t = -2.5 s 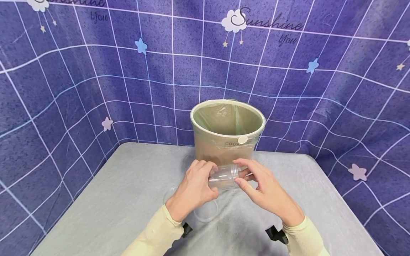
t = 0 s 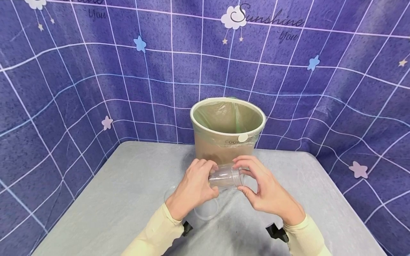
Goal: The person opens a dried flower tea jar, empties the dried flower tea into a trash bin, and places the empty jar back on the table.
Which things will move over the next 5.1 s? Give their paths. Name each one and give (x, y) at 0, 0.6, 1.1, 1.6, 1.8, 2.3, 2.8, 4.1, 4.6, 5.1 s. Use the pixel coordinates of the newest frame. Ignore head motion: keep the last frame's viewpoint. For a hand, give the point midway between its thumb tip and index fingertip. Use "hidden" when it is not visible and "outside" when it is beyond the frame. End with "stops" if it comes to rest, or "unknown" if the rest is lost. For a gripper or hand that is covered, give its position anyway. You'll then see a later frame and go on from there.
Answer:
right hand: (232, 179) (231, 176) (232, 169) (231, 169) (232, 168) (231, 168) (230, 170) stops

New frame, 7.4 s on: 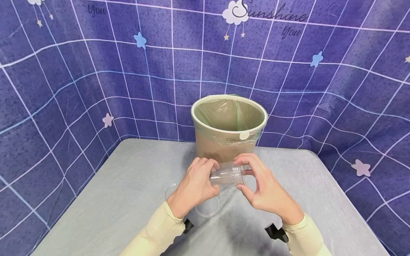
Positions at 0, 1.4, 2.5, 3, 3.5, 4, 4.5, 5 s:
right hand: (233, 175) (237, 164) (233, 169) stops

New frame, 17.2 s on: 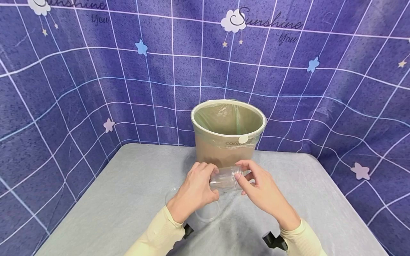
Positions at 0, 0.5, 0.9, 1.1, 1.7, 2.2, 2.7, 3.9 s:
clear screw lid: (240, 178) (240, 177) (240, 177) (240, 177) (239, 177) (240, 176) (240, 176) (251, 175)
right hand: (230, 171) (230, 171) (230, 172) (230, 172) (231, 173) (232, 173) (232, 173) (245, 174)

